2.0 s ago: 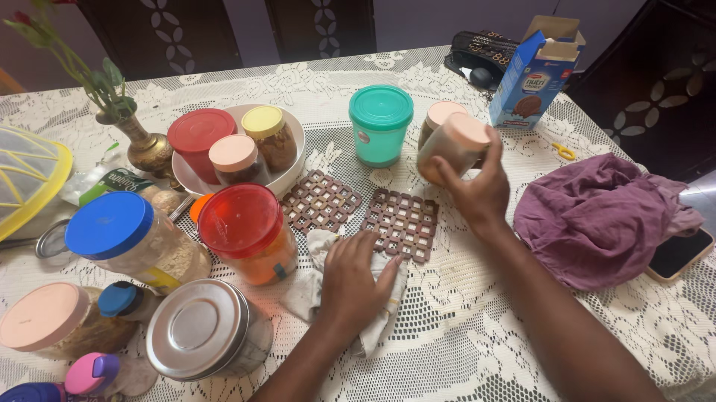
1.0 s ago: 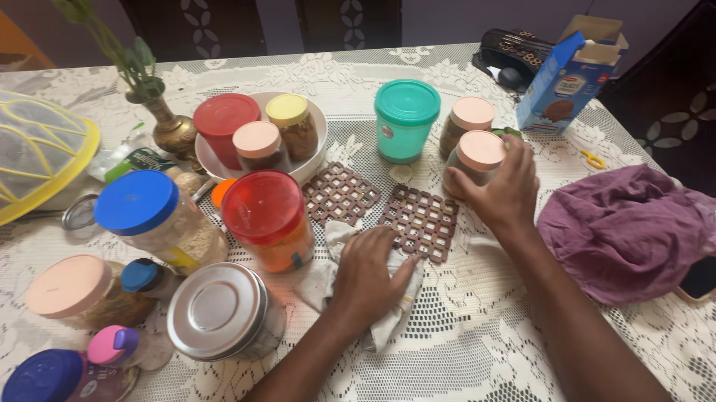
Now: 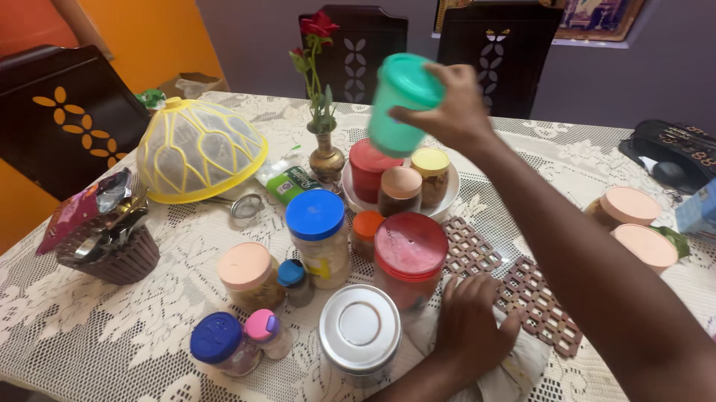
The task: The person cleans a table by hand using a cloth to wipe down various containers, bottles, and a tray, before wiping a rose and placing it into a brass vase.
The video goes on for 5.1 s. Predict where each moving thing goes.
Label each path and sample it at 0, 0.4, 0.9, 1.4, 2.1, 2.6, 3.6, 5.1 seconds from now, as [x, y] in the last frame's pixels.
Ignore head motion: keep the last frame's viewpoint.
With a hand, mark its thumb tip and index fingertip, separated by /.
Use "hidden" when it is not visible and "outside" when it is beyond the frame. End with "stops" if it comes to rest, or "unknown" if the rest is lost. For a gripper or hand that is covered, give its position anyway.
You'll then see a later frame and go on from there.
peach-lidded jar of brown powder: [638, 250] [638, 250] [638, 250] [638, 250] [638, 250] [638, 250] [638, 250] [551, 166]
green plastic container: [404, 105] [375, 117] [375, 125] stops
clear jar with red lid: [409, 259] [409, 259] [409, 259] [462, 250] [418, 253] [412, 249] stops
steel canister: [360, 334] [360, 334] [360, 334] [362, 333] [356, 330] [357, 324] [338, 319] [338, 319]
off-white wiping cloth: [492, 357] [504, 362] outside stops
left hand: [520, 314]/[498, 292] [515, 306]/[498, 281] outside/[297, 394] [391, 385]/[333, 327] [384, 379]/[303, 326] [309, 393]/[300, 357] [236, 375]/[198, 355] [527, 285]/[516, 261]
right hand: [394, 120]/[430, 69] [371, 132]/[410, 67] [424, 292]/[463, 225] [477, 251]/[492, 227] [419, 270]/[452, 211] [343, 381]/[391, 283] [390, 370]/[420, 313] [563, 167]/[585, 140]

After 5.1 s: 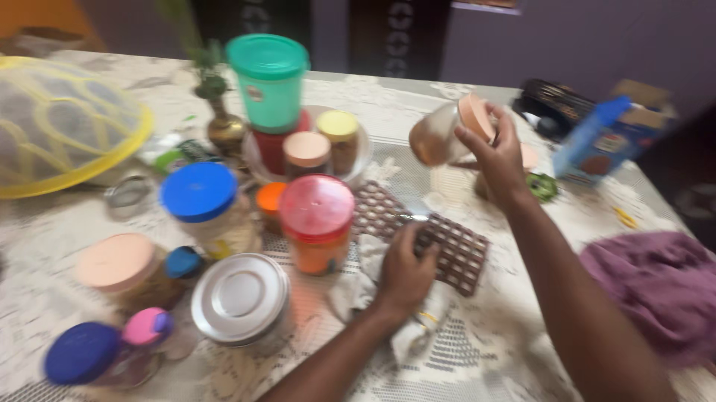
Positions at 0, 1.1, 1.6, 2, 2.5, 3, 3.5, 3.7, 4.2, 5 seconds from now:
peach-lidded jar of brown powder: [450, 131] [319, 111] stops
clear jar with red lid: [317, 223] [317, 223] [318, 236] [311, 231] [311, 231] [311, 231] [311, 231] [311, 231] [311, 231] [351, 208]
off-white wiping cloth: [375, 296] [375, 296] [375, 296] [375, 296] [395, 301] [399, 299] [397, 298] [398, 297] [393, 307] [385, 358]
brown lattice trivet: [377, 210] [377, 210] [377, 210] [392, 216] [403, 193] stops
brown lattice trivet: [453, 252] [453, 252] [453, 252] [453, 252] [447, 274] [465, 223] [448, 198] [452, 197] [451, 196] [459, 204]
left hand: [434, 246]/[424, 224] [420, 239]/[419, 226] [321, 388]/[240, 393] outside/[286, 386] [441, 318]/[416, 270] [437, 320]/[417, 277] [435, 321]/[415, 278] [435, 321]/[414, 279] [432, 325]/[411, 290] [259, 384]/[171, 371]
right hand: [458, 130]/[477, 104] [391, 150]/[394, 135] [326, 285]/[343, 197] [383, 249]/[374, 224] [417, 230]/[413, 206] [462, 252]/[458, 229] [441, 216]/[431, 206] [447, 222]/[440, 202] [402, 207]/[401, 199] [338, 241]/[365, 181]

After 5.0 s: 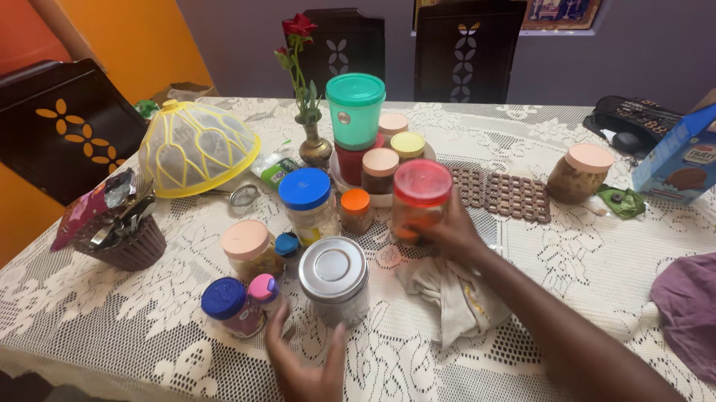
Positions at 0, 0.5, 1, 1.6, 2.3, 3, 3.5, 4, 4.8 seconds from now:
steel canister: [335, 279] [370, 265] [518, 196] [482, 200] [478, 192] stops
off-white wiping cloth: [453, 298] [453, 298] [472, 284] [395, 289] [512, 389] stops
large jar with blue lid: [310, 204] [310, 204] [310, 204] [310, 204] [310, 204] [375, 216] stops
small pink-capped shaker: [266, 293] [266, 293] [266, 293] [266, 293] [266, 293] [266, 293] [266, 293] [273, 279] [425, 262]
small blue-capped shaker: [289, 251] [289, 251] [289, 251] [289, 251] [289, 251] [289, 251] [289, 251] [308, 263] [500, 285]
left hand: [342, 331]/[282, 308] [401, 301]/[352, 260] [478, 314]/[450, 265] [389, 307]/[369, 274] [330, 285]/[318, 263] [318, 310]/[306, 293] [262, 331]/[245, 325] [306, 301]/[276, 311] [435, 277]/[416, 274]
right hand: [407, 227]/[432, 179] [410, 313]/[433, 228] [495, 222]/[536, 181] [465, 225]/[503, 186] [331, 225]/[333, 165] [369, 226]/[370, 179] [304, 239]/[300, 224] [306, 275]/[300, 241] [497, 293]/[497, 253]

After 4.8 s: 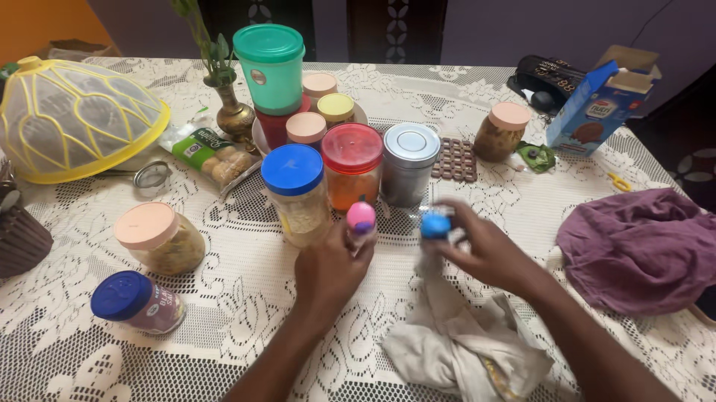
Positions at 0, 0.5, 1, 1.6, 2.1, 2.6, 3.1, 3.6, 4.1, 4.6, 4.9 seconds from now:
small pink-capped shaker: [360, 224] [364, 201] stops
small blue-capped shaker: [434, 238] [393, 195] [395, 201] [396, 195] stops
purple salt bottle with navy cap: [138, 301] [138, 301] [138, 301] [138, 301] [138, 301] [138, 301] [143, 292] [135, 303] [275, 270] [451, 191] [446, 192]
peach-lidded jar of greenish pickle: [159, 238] [159, 238] [159, 238] [159, 238] [159, 238] [159, 238] [159, 238] [168, 222] [379, 222] [499, 165] [519, 152]
left hand: [372, 239]/[353, 238] [372, 217]/[352, 203] [373, 223]/[359, 209] [375, 219]/[357, 202] [375, 219]/[357, 201] [353, 260]/[345, 240] [184, 287]/[119, 285] [174, 300]/[143, 297] [303, 288]/[261, 256] [470, 207]/[439, 179] [463, 210]/[425, 179]
right hand: [432, 246]/[430, 207] [388, 218]/[402, 170] [389, 220]/[406, 188] [390, 215]/[407, 181] [391, 214]/[408, 182] [408, 199]/[422, 191] [234, 276]/[233, 213] [165, 262]/[159, 203] [372, 262]/[383, 190] [480, 187]/[519, 142] [494, 171]/[539, 132]

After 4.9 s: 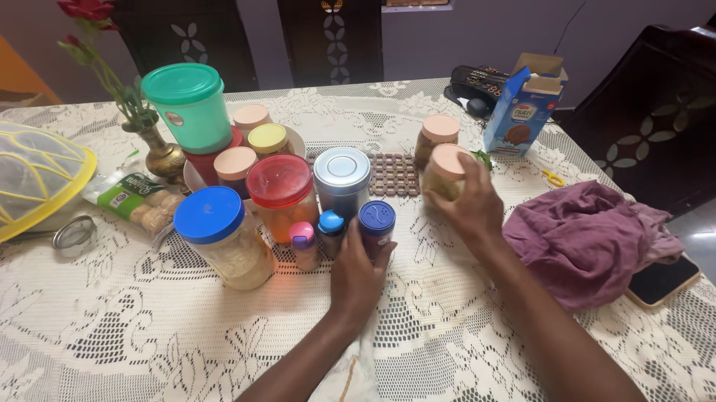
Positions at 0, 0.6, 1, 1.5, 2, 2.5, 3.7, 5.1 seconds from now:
large jar with blue lid: [224, 237] [224, 237] [224, 237] [224, 237] [224, 237] [224, 237] [221, 231] [206, 240]
left hand: [395, 243]/[354, 216] [390, 246]/[341, 214] [317, 275]/[284, 251] [303, 262]/[277, 242] [302, 271]/[282, 248] [311, 276]/[278, 246] [258, 321]/[205, 280] [126, 228]/[101, 215]
right hand: [424, 196]/[460, 154] [425, 196]/[459, 166] [365, 246]/[379, 207] [369, 242]/[378, 211] [332, 262]/[350, 240] [323, 260]/[344, 244] [224, 290]/[237, 282] [181, 288]/[188, 259]

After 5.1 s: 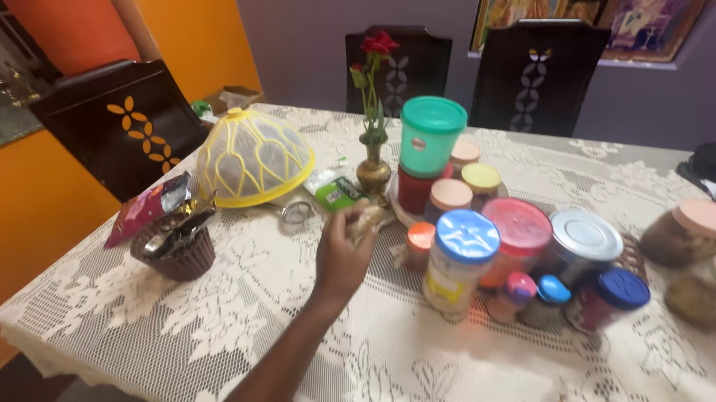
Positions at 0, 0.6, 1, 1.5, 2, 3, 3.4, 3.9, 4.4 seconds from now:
off-white wiping cloth: hidden [388, 177] [378, 198] [548, 282] [498, 335] [526, 360] [526, 360] [521, 388] outside
brass vase: [374, 171] [377, 149] [363, 148] [407, 306] outside [391, 321] [354, 308] [353, 291] [353, 291]
red rose with bud and stems: [373, 86] [373, 86] [359, 69] [407, 139] [613, 343] [406, 174] [413, 242] outside [553, 391]
left hand: [376, 230]/[360, 212] [379, 156]/[354, 142] [376, 120]/[356, 118] [422, 272]/[406, 242] outside/[557, 393] [401, 180]/[404, 194] [371, 306]/[385, 304] outside [544, 399]/outside
right hand: [415, 303]/[424, 278] [383, 203]/[387, 175] [399, 215]/[404, 192] [606, 283]/[634, 289] outside/[536, 367] [385, 332]/[397, 306] [338, 281]/[342, 276] outside/[541, 378] outside

